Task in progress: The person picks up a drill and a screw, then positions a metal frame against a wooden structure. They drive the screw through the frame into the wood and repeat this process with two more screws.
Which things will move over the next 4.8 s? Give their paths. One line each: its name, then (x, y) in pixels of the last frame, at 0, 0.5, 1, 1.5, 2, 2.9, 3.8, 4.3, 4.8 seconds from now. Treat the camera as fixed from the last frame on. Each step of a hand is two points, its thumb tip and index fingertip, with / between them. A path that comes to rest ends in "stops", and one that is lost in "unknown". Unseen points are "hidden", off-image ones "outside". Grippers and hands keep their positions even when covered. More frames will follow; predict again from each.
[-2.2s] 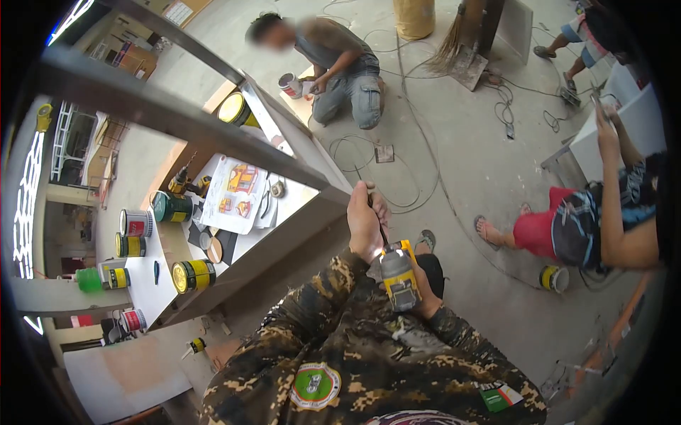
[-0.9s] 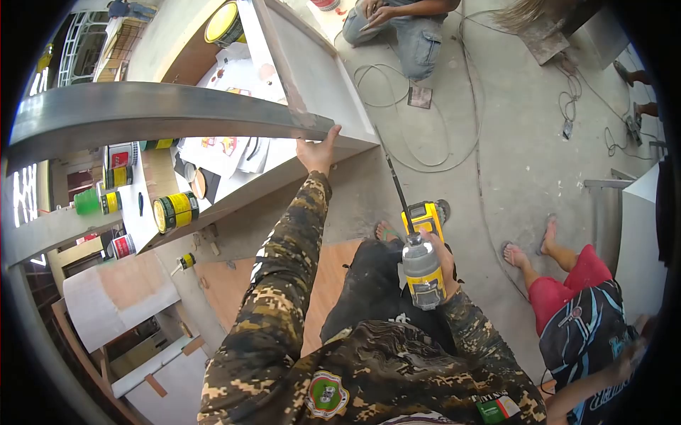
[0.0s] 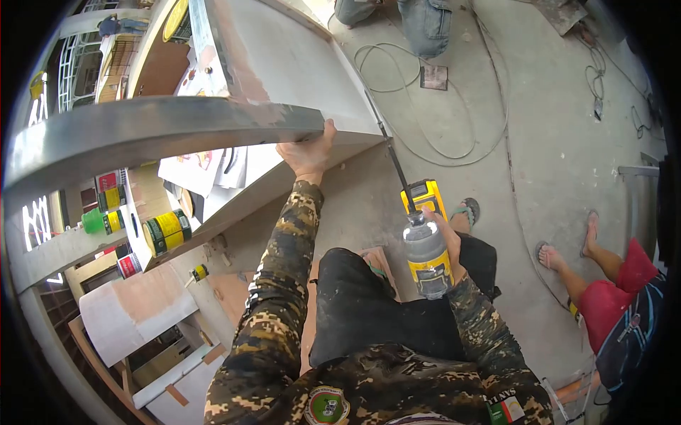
yellow and grey cordless drill: (427, 251) (427, 228) (416, 242) (400, 252) (390, 252) (390, 254) (377, 258) (409, 255) (416, 268)
metal tube frame: (165, 125) (257, 148) (257, 148) (257, 148) (327, 119) (219, 66) (198, 81) (255, 69) (252, 54)
long dark screw: (371, 103) (384, 111) (375, 142) (350, 151) (337, 177) hidden (342, 207) (371, 173) (373, 165)
left hand: (329, 121)/(315, 123) (295, 150)/(288, 154) (274, 134)/(271, 128) (318, 204)/(314, 197) (319, 115)/(323, 110) (318, 112)/(329, 108) (333, 128)/(328, 125) (358, 137)/(341, 119) (350, 125)/(352, 115)
right hand: (425, 234)/(423, 209) (425, 216)/(415, 204) (394, 241)/(399, 228) (383, 254)/(389, 227) (376, 253)/(379, 248) (375, 259)/(381, 252) (369, 263)/(377, 247) (392, 260)/(396, 256) (395, 263)/(395, 259)

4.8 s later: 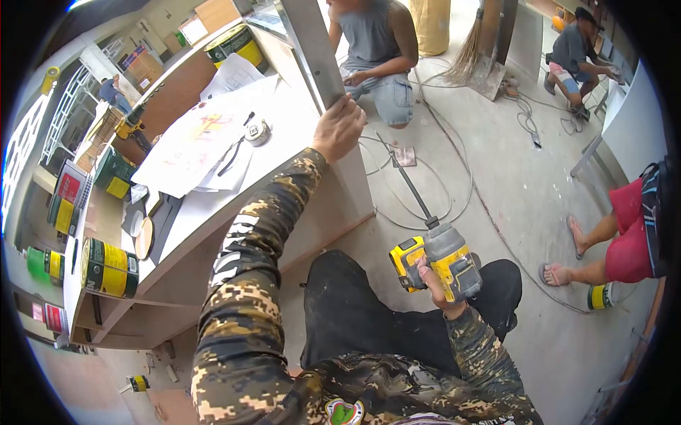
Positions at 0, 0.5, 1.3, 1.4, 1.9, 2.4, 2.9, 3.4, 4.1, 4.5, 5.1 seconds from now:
yellow and grey cordless drill: (448, 261) (450, 255) (449, 254) (450, 253) (440, 218) (429, 235) (409, 230) (400, 223) (403, 221) (405, 222) (397, 202)
metal tube frame: (309, 37) (300, 26) (294, 32) (296, 36) (305, 50) (298, 34) (300, 38) (306, 38) (297, 28) (294, 29) (322, 45)
long dark screw: (383, 143) (385, 136) (370, 132) (370, 139) (359, 101) (366, 129) (387, 151) (390, 149) (386, 138) (385, 138) (382, 143)
left hand: (357, 124)/(359, 115) (350, 112)/(312, 100) (354, 115)/(308, 99) (354, 116)/(306, 100) (355, 114)/(314, 105) (354, 102)/(306, 81) (347, 102)/(305, 74) (356, 96)/(314, 71) (345, 94)/(311, 66) (346, 93)/(308, 67) (360, 92)/(349, 86)
right hand: (420, 270)/(420, 261) (428, 265)/(423, 256) (429, 258)/(423, 243) (430, 255)/(425, 242) (418, 234)/(417, 222) (414, 246)/(417, 239) (403, 241)/(408, 213) (395, 236)/(403, 202) (394, 234)/(405, 200) (397, 234)/(406, 201) (394, 220)/(399, 208)

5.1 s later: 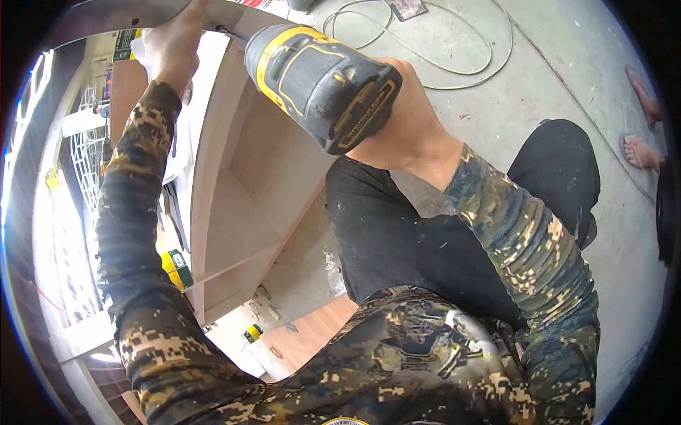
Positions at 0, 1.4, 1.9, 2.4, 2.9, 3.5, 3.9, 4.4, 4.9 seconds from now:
yellow and grey cordless drill: (319, 89) (333, 90) (369, 110) (364, 102) (361, 109) (358, 112) (357, 113) (345, 113) (343, 105)
metal tube frame: (112, 15) (133, 20) (118, 32) stops
long dark screw: (226, 32) (211, 29) (219, 37) (224, 43) (228, 47) (229, 51) (224, 50) (219, 40) (217, 36)
left hand: outside outside (224, 37)/(205, 29) (213, 37)/(209, 33) (228, 54)/(235, 52) (222, 55)/(236, 43) (220, 54)/(234, 41) (217, 45)/(232, 34) (219, 41)/(236, 26)
right hand: (328, 120)/(330, 97) (330, 126)/(326, 92) (355, 138)/(352, 110) (348, 132)/(343, 111) (345, 146)/(337, 124) (344, 143)/(344, 131) (342, 144)/(339, 128) (334, 143)/(329, 127) (326, 144)/(327, 114)

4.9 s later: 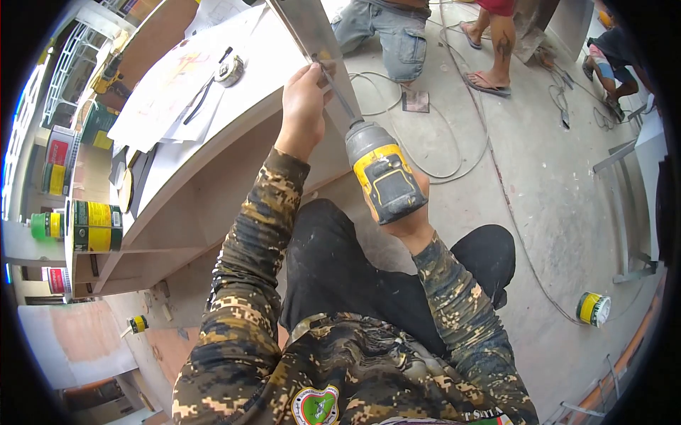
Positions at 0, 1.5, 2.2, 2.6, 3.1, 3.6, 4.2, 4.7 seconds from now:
left hand: (315, 65)/(331, 63) (314, 63)/(327, 59) (314, 63)/(328, 58) (313, 63)/(328, 56) (312, 65)/(328, 57) (316, 69)/(332, 63) (289, 49)/(276, 21) (406, 213)/(417, 177)
right hand: (358, 189)/(370, 171) (362, 185)/(371, 165) (361, 185)/(371, 164) (361, 185)/(371, 166) (362, 184)/(372, 165) (359, 184)/(371, 163) (360, 184)/(369, 157) (362, 184)/(369, 168)

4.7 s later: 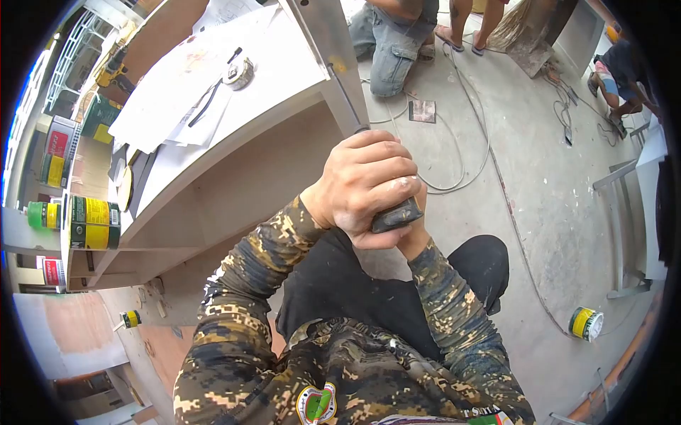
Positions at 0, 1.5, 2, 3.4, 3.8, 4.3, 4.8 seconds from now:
yellow and grey cordless drill: (383, 186) (384, 181) (377, 176) (390, 168) (396, 167) (388, 177) (379, 187)
metal tube frame: (321, 21) (321, 21) (321, 21) outside outside outside outside
left hand: (403, 220)/(415, 186) (403, 214)/(416, 177) (414, 219)/(358, 152) (353, 27)/(358, 27) (356, 31)/(367, 32) (312, 63)/(365, 32) (310, 75)/(355, 35)
right hand: (363, 190)/(369, 175) (360, 188)/(370, 172) (362, 188)/(373, 170) (386, 176)/(399, 147) (389, 177)/(401, 145) (377, 182)/(391, 156) (370, 182)/(384, 156)

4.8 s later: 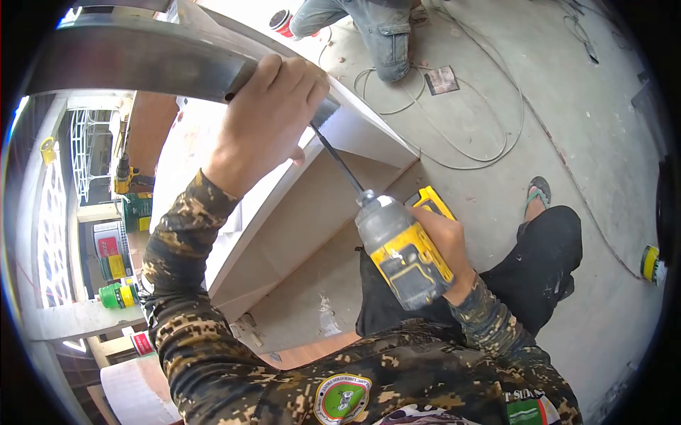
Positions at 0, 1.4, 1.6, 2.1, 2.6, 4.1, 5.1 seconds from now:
yellow and grey cordless drill: (403, 251) (402, 267) (400, 269) (390, 260) (396, 240) (425, 201) (429, 207)
metal tube frame: (144, 62) (175, 88) (174, 89) (174, 90) (139, 60) (284, 56) (284, 56)
left hand: (293, 144)/(313, 83) (283, 122)/(294, 80) (280, 124)/(293, 80) (291, 111)/(292, 80) (292, 148)/(309, 89) (306, 162)/(264, 114) (285, 166)/(273, 108)
right hand: (394, 247)/(401, 215) (400, 245)/(402, 224) (398, 246)/(400, 225) (399, 235)/(390, 209) (388, 245)/(390, 208) (401, 224)/(406, 211) (406, 224)/(408, 212)

